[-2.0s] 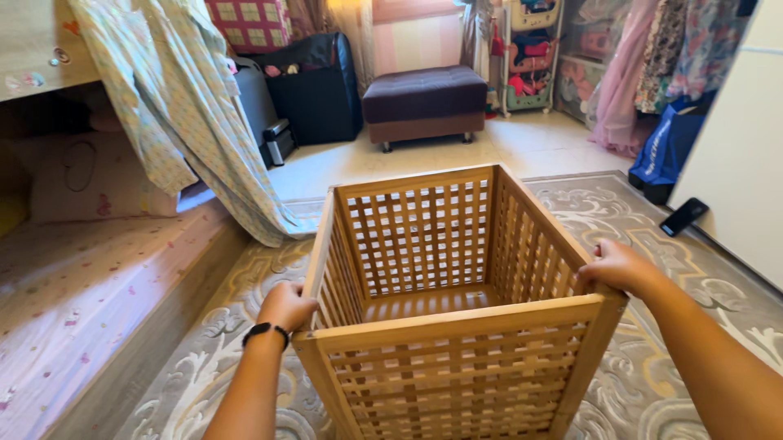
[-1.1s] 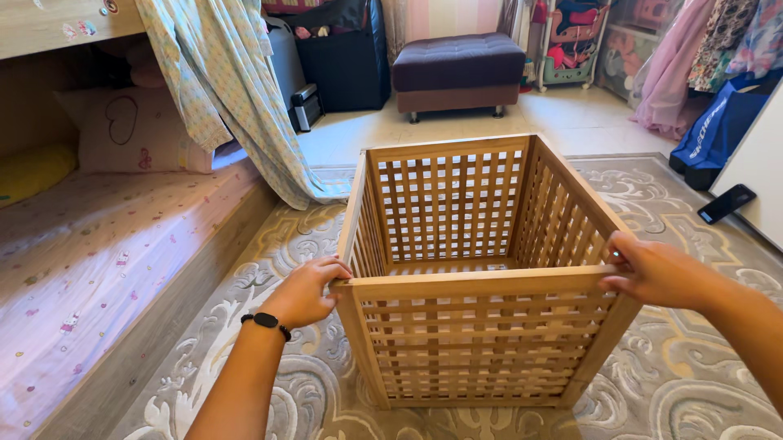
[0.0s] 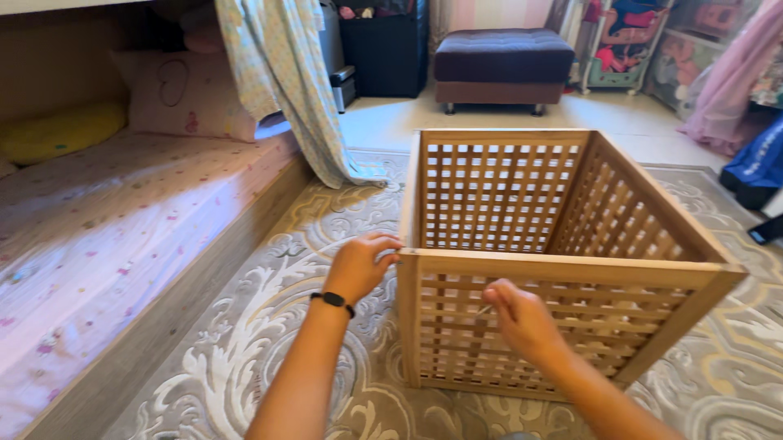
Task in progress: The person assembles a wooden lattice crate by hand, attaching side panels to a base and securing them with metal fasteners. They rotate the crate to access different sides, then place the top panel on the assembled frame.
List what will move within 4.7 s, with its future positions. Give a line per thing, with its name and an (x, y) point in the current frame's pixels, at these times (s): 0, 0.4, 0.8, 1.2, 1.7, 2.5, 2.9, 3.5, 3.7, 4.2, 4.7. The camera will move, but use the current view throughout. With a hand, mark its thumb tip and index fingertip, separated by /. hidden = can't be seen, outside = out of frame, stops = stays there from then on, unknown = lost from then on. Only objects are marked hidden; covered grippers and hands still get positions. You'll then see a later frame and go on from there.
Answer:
small metal hex key: (486, 308) (416, 280) (400, 275) (402, 268) (403, 268) (402, 268) (405, 267) (403, 265) (406, 268) (401, 268) (395, 273)
right hand: (490, 294)/(491, 295) (419, 283)/(420, 279) (412, 274)/(408, 273) (414, 270)/(410, 266) (411, 271)/(417, 275) (412, 270)/(407, 269) (412, 267)/(419, 274) (412, 270)/(412, 265) (410, 270)/(421, 268) (398, 277)/(393, 281) (383, 296)/(395, 302)

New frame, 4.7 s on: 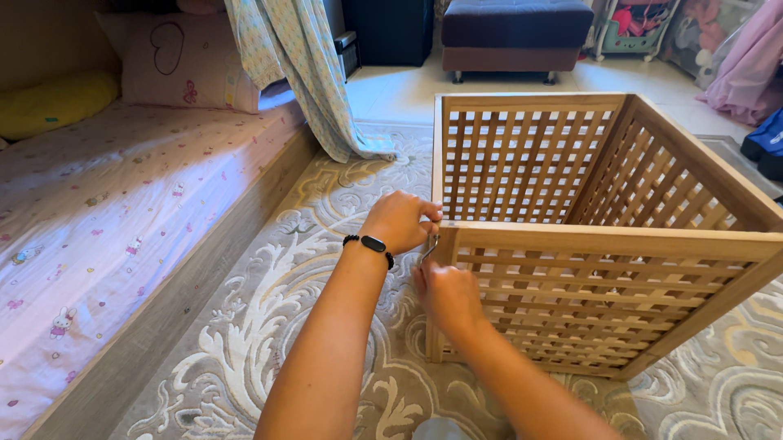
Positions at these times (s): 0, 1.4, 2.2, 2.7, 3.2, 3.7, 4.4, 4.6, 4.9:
small metal hex key: (431, 248) hidden hidden (732, 286) (738, 271) stops
left hand: (436, 228)/(438, 218) (429, 230)/(436, 217) (420, 236)/(428, 234) (605, 248)/(591, 242) (739, 248)/(757, 236) (747, 246)/(756, 238) (751, 245)/(765, 225) (750, 246)/(762, 225) (745, 246)/(756, 227)
right hand: (419, 272)/(431, 278) (427, 236)/(405, 264) (378, 277)/(376, 292) (708, 282)/(683, 289) (731, 275)/(715, 291) (722, 276)/(722, 298) (735, 272)/(736, 283) (731, 270)/(735, 284) (733, 271)/(748, 295)

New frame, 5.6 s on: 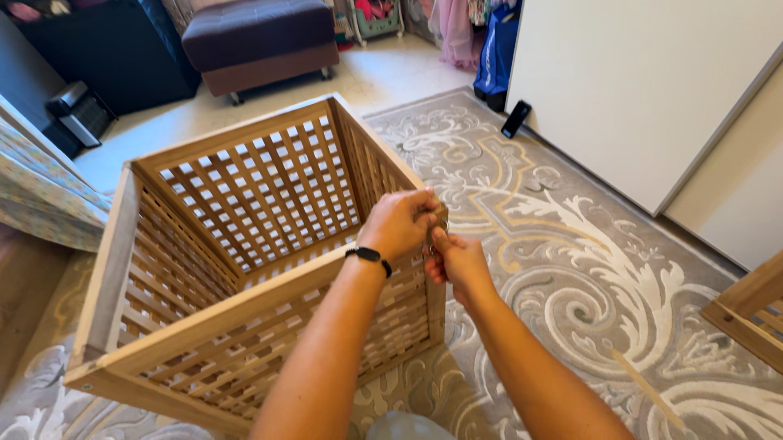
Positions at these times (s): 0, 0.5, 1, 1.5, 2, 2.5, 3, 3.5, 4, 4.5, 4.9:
wooden lattice crate: (272, 259) (272, 259) (272, 259) (280, 278) (287, 267) (318, 255) (380, 208) (388, 210) (404, 224) (391, 235) (383, 233)
small metal hex key: (438, 227) (448, 226) (435, 246) hidden hidden hidden hidden hidden hidden hidden hidden
left hand: (433, 217)/(434, 200) (434, 219)/(441, 202) (344, 275)/(320, 276) (347, 276)/(321, 279) (378, 328)/(344, 324) (379, 324)/(343, 318) (313, 269)/(301, 269) (274, 230)/(274, 228) (254, 164)/(262, 168) (236, 212)/(192, 186) (288, 205)/(215, 161)
right hand: (437, 229)/(431, 251) (437, 227)/(433, 251) (440, 230)/(436, 246) (492, 210)/(483, 222) (393, 141)/(418, 141) (416, 136)/(416, 120) (484, 154)/(497, 143) (475, 192)/(482, 152) (412, 177)/(439, 148) (366, 135)/(415, 113) (341, 147)/(393, 132)

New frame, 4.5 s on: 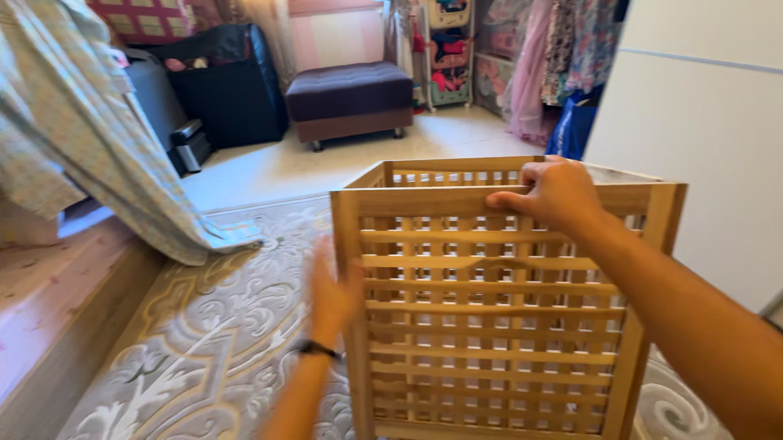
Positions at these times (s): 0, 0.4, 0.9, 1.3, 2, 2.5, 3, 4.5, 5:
wooden lattice crate: (495, 299) (475, 299) (413, 259) (388, 251) (427, 283) stops
small metal hex key: hidden hidden hidden hidden hidden (426, 327) (424, 325) (522, 246) (521, 249)
left hand: (360, 257)/(328, 230) (399, 258)/(345, 212) (458, 336)/(420, 258) (441, 292)/(419, 258) (418, 335)/(419, 300) (407, 331)/(418, 303) (407, 336)/(415, 308) (303, 322)/(292, 312) (403, 288)/(383, 285)
right hand: (490, 208)/(532, 195) (462, 215)/(505, 208) (356, 209)/(390, 208) (326, 235)/(351, 231) (453, 318)/(452, 322) (432, 330)/(435, 340) (425, 336)/(434, 333) (522, 248)/(519, 249) (525, 249)/(523, 250)

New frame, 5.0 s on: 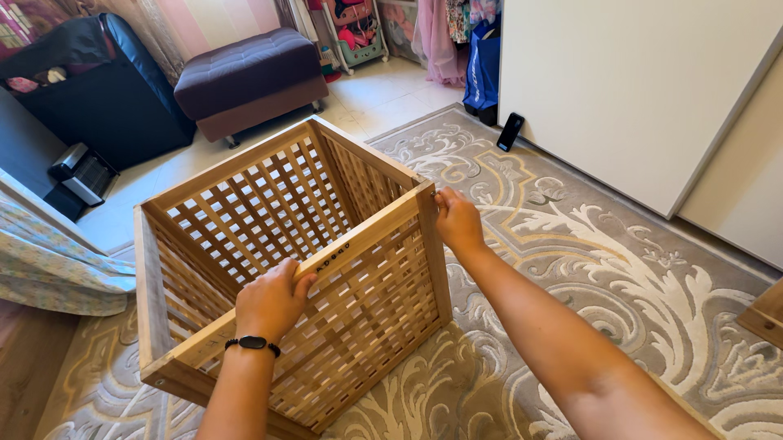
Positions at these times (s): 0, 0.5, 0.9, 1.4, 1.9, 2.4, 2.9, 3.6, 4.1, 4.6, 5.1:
wooden lattice crate: (300, 266) (300, 266) (296, 268) (294, 252) (289, 258) (289, 258) (289, 258) (289, 258) (289, 258) (290, 253) (311, 266)
small metal hex key: (437, 198) hidden hidden hidden (422, 209) (431, 201) (428, 198) (435, 199) (437, 192) hidden hidden
left hand: (314, 276)/(294, 278) (310, 277)/(289, 278) (339, 256)/(323, 238) (415, 197)/(417, 177) (411, 195)/(418, 181) (408, 195)/(418, 187) (409, 198)/(421, 186) (408, 199)/(422, 185) (406, 196)/(418, 183) (369, 229)/(371, 208) (204, 343)/(189, 326)
right hand: (440, 198)/(440, 199) (433, 198)/(436, 207) (432, 196)/(431, 211) (427, 198)/(424, 220) (429, 197)/(420, 208) (420, 207)/(430, 221) (418, 208)/(445, 209) (457, 182)/(436, 210) (446, 188)/(440, 199) (428, 192)/(415, 176) (430, 186)/(425, 180)

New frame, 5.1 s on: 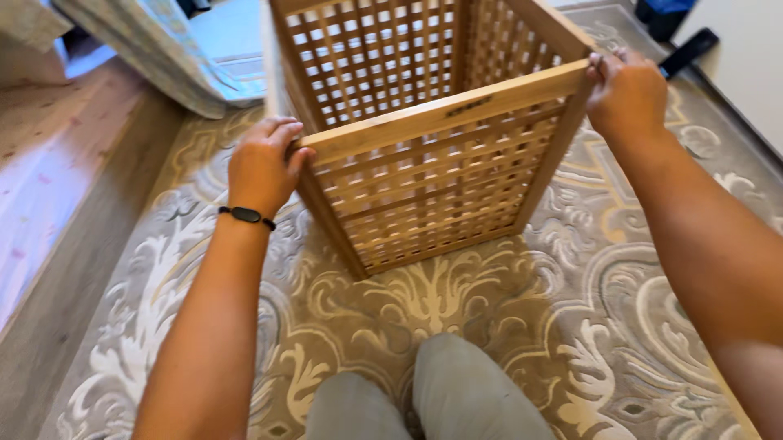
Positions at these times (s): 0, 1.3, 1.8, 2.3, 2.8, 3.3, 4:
wooden lattice crate: (428, 116) (385, 151) stops
left hand: (309, 153)/(300, 132) (507, 100)/(511, 75) outside outside outside (765, 213)/(732, 212) (253, 9)/(250, 43)
right hand: (593, 72)/(590, 62) outside outside outside outside outside outside

